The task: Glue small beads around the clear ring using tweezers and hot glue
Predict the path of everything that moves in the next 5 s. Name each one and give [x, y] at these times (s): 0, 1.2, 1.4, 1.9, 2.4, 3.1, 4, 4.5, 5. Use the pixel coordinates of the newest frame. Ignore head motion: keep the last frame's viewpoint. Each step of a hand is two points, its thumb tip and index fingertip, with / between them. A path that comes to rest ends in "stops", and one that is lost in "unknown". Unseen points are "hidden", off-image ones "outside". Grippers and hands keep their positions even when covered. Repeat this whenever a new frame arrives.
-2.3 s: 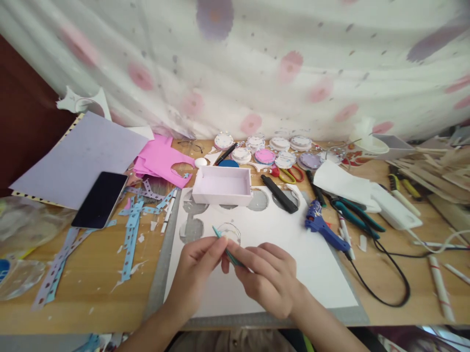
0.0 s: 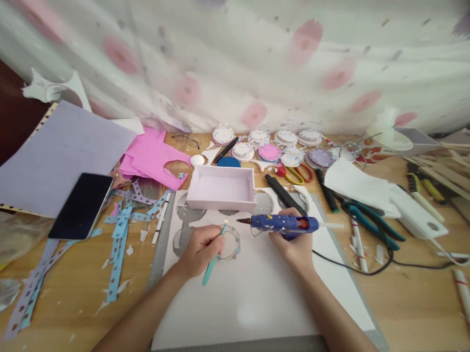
teal tweezers: [214, 256] [218, 258] [218, 258] [218, 259] [217, 259] [204, 292] [259, 277] [285, 247] [274, 249]
blue hot glue gun: [283, 225] [275, 225] [275, 225] [275, 226] [276, 227] [319, 226] [327, 249] stops
left hand: [224, 235]/[215, 257] [228, 238]/[210, 255] [228, 238]/[209, 253] [227, 237]/[209, 252] [227, 238]/[209, 253] [218, 258]/[199, 293] [243, 241]/[234, 270] [235, 262]/[233, 223] [231, 256]/[229, 227]
right hand: [271, 231]/[279, 224] [269, 232]/[273, 224] [270, 232]/[273, 225] [270, 233]/[274, 225] [271, 232]/[278, 227] [321, 239]/[338, 228] [252, 260]/[260, 283] [278, 234]/[289, 244] [266, 239]/[277, 247]

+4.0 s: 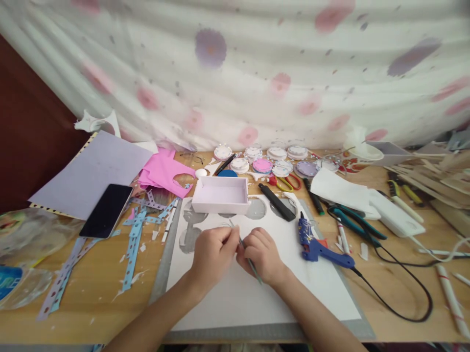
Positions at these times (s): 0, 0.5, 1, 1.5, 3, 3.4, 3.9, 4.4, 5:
teal tweezers: [248, 254] [269, 233] [261, 236] [262, 236] [266, 232] [258, 225] [254, 222] [251, 227] [247, 228]
left hand: [235, 227]/[229, 250] [232, 254]/[230, 220] [229, 249]/[227, 224] [228, 249]/[227, 226] [227, 255]/[227, 227] [231, 264]/[234, 229] [208, 227]/[223, 220] [216, 219]/[220, 221] [223, 228]/[224, 228]
right hand: [243, 243]/[248, 259] [264, 224]/[273, 232] [255, 228]/[264, 235] [256, 228]/[265, 235] [262, 224]/[272, 229] [253, 221]/[259, 221] [251, 222]/[250, 223] [249, 227]/[249, 227] [246, 229]/[246, 228]

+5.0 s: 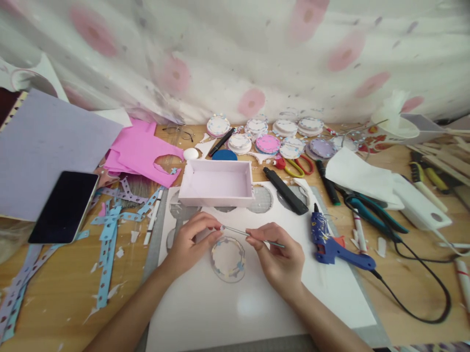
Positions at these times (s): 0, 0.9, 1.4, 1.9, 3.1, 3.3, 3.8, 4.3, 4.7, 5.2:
teal tweezers: [254, 237] [256, 235] [256, 233] [253, 228] [257, 224] [256, 225] [256, 231] [261, 230] [277, 224] [285, 225]
clear beaded ring: [228, 258] [228, 258] [228, 258] [228, 258] [228, 258] [228, 258] [228, 258] [228, 258] [228, 258] [223, 237]
left hand: [219, 231]/[222, 231] [217, 230]/[222, 232] [218, 232]/[223, 234] [215, 231]/[221, 233] [219, 234]/[224, 236] [219, 233]/[224, 235] [219, 233]/[224, 235] [216, 231]/[223, 231] [238, 299]/[229, 230] [224, 259]/[228, 206]
right hand: [251, 237]/[252, 239] [253, 236]/[256, 235] [253, 233]/[257, 233] [252, 227]/[258, 227] [262, 221]/[264, 221] [257, 226]/[257, 223] [254, 230]/[258, 232] [261, 229]/[265, 232] [276, 222]/[281, 226] [285, 223]/[288, 228]

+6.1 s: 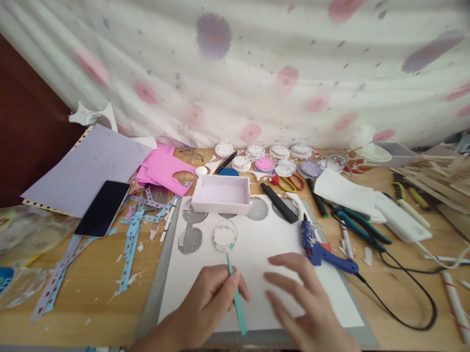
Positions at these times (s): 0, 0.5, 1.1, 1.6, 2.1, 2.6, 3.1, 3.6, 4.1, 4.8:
teal tweezers: [236, 292] [210, 273] [214, 250] [220, 250] [220, 250] [221, 249] [219, 253] [208, 256] [230, 269] [268, 241]
blue hot glue gun: [317, 249] [316, 246] [275, 227] [274, 232] [276, 234] [275, 233] [277, 235] [326, 235] [317, 236] [317, 236]
left hand: [236, 268]/[236, 304] [219, 250]/[210, 285] [223, 234]/[214, 259] [226, 240]/[214, 259] [225, 242]/[214, 257] [226, 242]/[216, 258] [226, 243]/[215, 262] [213, 238]/[210, 270] [232, 244]/[227, 277] [231, 225]/[226, 239]
right hand: [277, 285]/[269, 275] [326, 259]/[326, 244] [266, 232]/[274, 225] [261, 232]/[272, 227] [263, 234]/[275, 228] [263, 233]/[275, 226] [267, 233]/[277, 226] [325, 244]/[332, 233] [282, 266]/[284, 251] [261, 235]/[267, 246]

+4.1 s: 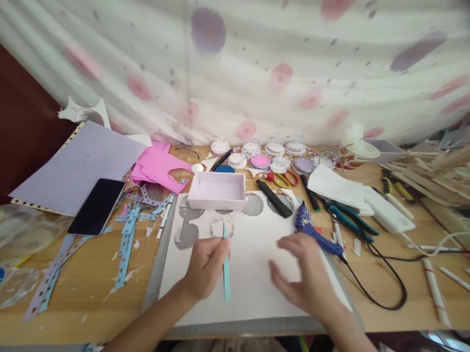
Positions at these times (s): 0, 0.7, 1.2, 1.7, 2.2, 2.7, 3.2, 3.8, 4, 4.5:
teal tweezers: [225, 262] [262, 234] [262, 224] [262, 226] [262, 227] [261, 227] [261, 224] [262, 230] stops
left hand: [227, 238]/[222, 270] [226, 220]/[221, 233] [227, 238]/[224, 214] [223, 242]/[223, 219] [223, 244]/[222, 222] [222, 242]/[221, 223] [222, 242]/[221, 222] [221, 245]/[221, 223] stops
right hand: [276, 258]/[277, 243] [256, 229]/[261, 239] [262, 217]/[269, 223] [261, 218]/[268, 225] [260, 219]/[268, 226] [260, 218]/[267, 225] [261, 215]/[268, 223] [262, 222]/[267, 229] stops

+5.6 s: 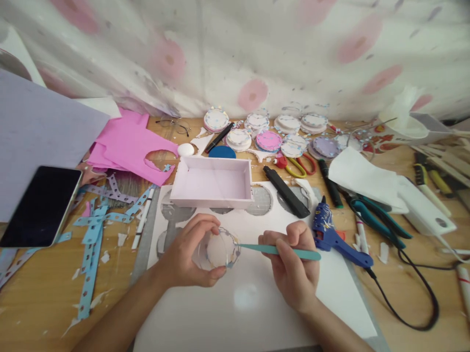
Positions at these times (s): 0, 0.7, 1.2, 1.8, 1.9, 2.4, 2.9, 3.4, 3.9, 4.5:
teal tweezers: [281, 250] [279, 252] [284, 239] [351, 239] [366, 241] [319, 231] [247, 213] [231, 206] [274, 213] [260, 229]
clear beaded ring: [220, 250] [219, 251] [220, 250] [214, 243] [210, 240] [215, 250] stops
pale pink rectangular box: [212, 182] [212, 182] [212, 182] [212, 182] [211, 183] [215, 190] [217, 194] [218, 194] [215, 187] [214, 184]
left hand: [220, 266]/[219, 235] [221, 265]/[219, 235] [218, 266]/[219, 234] [221, 251]/[211, 204] [214, 244]/[206, 198] [219, 262]/[210, 215] [218, 261]/[212, 221] [219, 263]/[213, 221] [220, 260]/[211, 208] [206, 231]/[215, 225]
right hand: [280, 236]/[291, 247] [279, 237]/[289, 249] [286, 228]/[295, 236] [336, 232]/[346, 236] [348, 237]/[358, 235] [300, 232]/[310, 232] [251, 210]/[240, 222] [236, 203]/[226, 213] [265, 214]/[279, 222] [257, 228]/[269, 233]

